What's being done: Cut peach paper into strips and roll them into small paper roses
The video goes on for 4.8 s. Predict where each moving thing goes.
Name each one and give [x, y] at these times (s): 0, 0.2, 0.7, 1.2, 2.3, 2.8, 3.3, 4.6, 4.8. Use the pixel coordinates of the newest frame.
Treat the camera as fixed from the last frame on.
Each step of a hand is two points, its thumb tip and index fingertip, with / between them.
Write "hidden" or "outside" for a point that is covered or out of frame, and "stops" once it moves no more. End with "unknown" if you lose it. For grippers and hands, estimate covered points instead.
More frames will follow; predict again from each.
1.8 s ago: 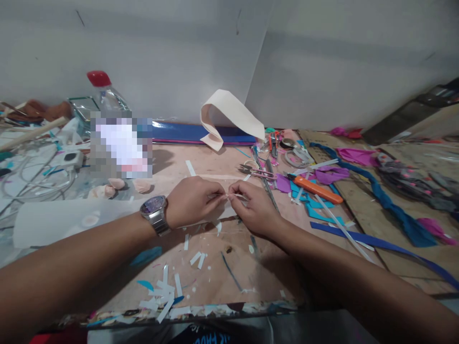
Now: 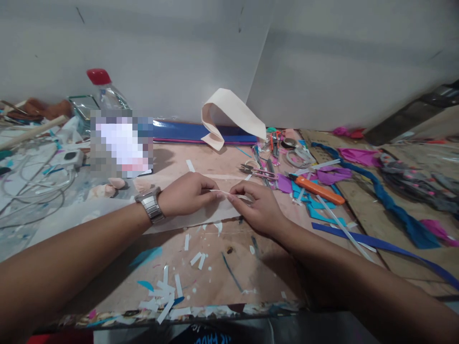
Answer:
long pale peach paper strip: [115, 204] [116, 204] [115, 206] [108, 204] [117, 203] [117, 205] [118, 203] [158, 219] [158, 218]
left hand: [225, 194]/[215, 203] [228, 196]/[210, 206] [225, 201]/[215, 208] [210, 203]/[217, 208] [226, 200]/[219, 205] [225, 198]/[217, 204] [226, 198]/[216, 204] [223, 198]/[208, 204] [221, 197]/[207, 203]
right hand: [229, 195]/[230, 198] [227, 196]/[228, 199] [226, 199]/[224, 199] [227, 201]/[222, 202] [225, 200]/[224, 200] [226, 197]/[226, 199] [226, 198]/[225, 201] [222, 194]/[224, 199] [219, 195]/[218, 198]

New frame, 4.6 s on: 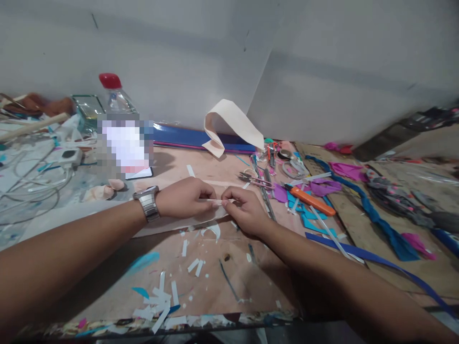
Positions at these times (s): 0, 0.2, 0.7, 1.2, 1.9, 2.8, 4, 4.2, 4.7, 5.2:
long pale peach paper strip: [158, 224] [158, 222] [156, 223] [156, 223] [156, 224] [157, 223] [112, 205] stops
left hand: [223, 205]/[207, 211] [221, 204]/[207, 210] [216, 202]/[204, 208] [211, 201]/[207, 208] [202, 201]/[206, 206] [217, 198]/[209, 204] [221, 205]/[213, 207] [220, 205]/[213, 207] [217, 206]/[212, 209] [216, 208]/[210, 209]
right hand: [222, 201]/[223, 206] [219, 202]/[218, 205] [218, 199]/[217, 200] [218, 200]/[216, 200] [220, 201]/[215, 203] [218, 198]/[215, 198] [220, 202]/[219, 207] [219, 202]/[220, 205] [220, 204]/[219, 208] [219, 206]/[219, 210]

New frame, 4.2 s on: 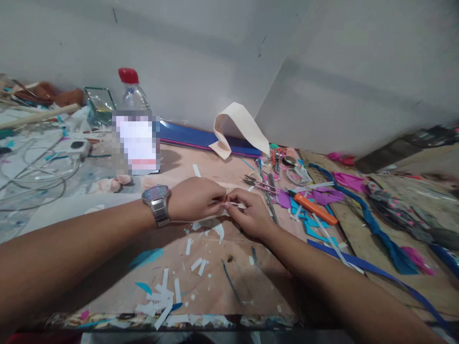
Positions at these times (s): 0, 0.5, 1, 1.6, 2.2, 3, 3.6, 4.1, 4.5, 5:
long pale peach paper strip: [122, 199] [122, 198] [121, 198] [164, 222] [166, 212] [165, 212] [166, 215] stops
left hand: [228, 206]/[219, 207] [225, 207]/[218, 210] [223, 208]/[217, 209] [222, 204]/[216, 207] [217, 184]/[213, 189] [215, 184]/[210, 190] [215, 190]/[211, 195] stops
right hand: [227, 203]/[227, 207] [227, 205]/[226, 209] [226, 207]/[226, 211] [223, 202]/[224, 206] [231, 194]/[231, 188] [247, 180]/[241, 183] [241, 186]/[238, 183] [240, 182]/[235, 183] [246, 181]/[239, 181] [242, 183]/[242, 179]

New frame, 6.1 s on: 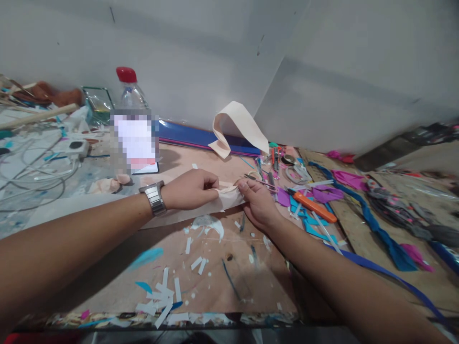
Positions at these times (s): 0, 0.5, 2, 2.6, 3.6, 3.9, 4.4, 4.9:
long pale peach paper strip: [165, 217] [165, 217] [169, 208] [163, 199] [164, 192] [155, 212] [161, 208] [167, 185]
left hand: [217, 193]/[212, 197] [219, 194]/[217, 197] [222, 204]/[216, 203] [207, 201]/[197, 196] unknown
right hand: [238, 183]/[237, 187] [236, 184]/[235, 189] [222, 199]/[223, 202] [230, 199]/[229, 203] [257, 189]/[256, 195] [247, 195]/[249, 200] [252, 188]/[252, 194] [241, 193]/[242, 197]

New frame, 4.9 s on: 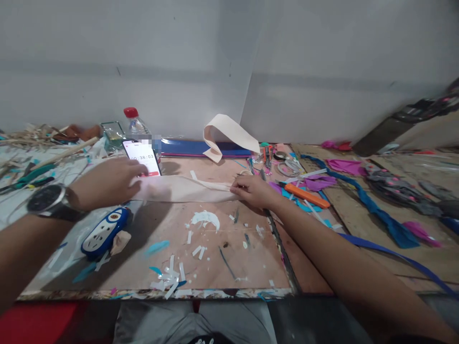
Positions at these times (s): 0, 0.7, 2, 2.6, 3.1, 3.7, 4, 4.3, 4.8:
long pale peach paper strip: [169, 189] [179, 202] [175, 207] [173, 205] [174, 209] stops
right hand: [231, 189]/[233, 193] [224, 193]/[222, 196] [226, 190]/[226, 192] [226, 192]/[226, 194] [220, 196]/[221, 197] [221, 196]/[218, 198] [221, 196]/[218, 197] [220, 197]/[218, 196] [221, 199]/[219, 200]

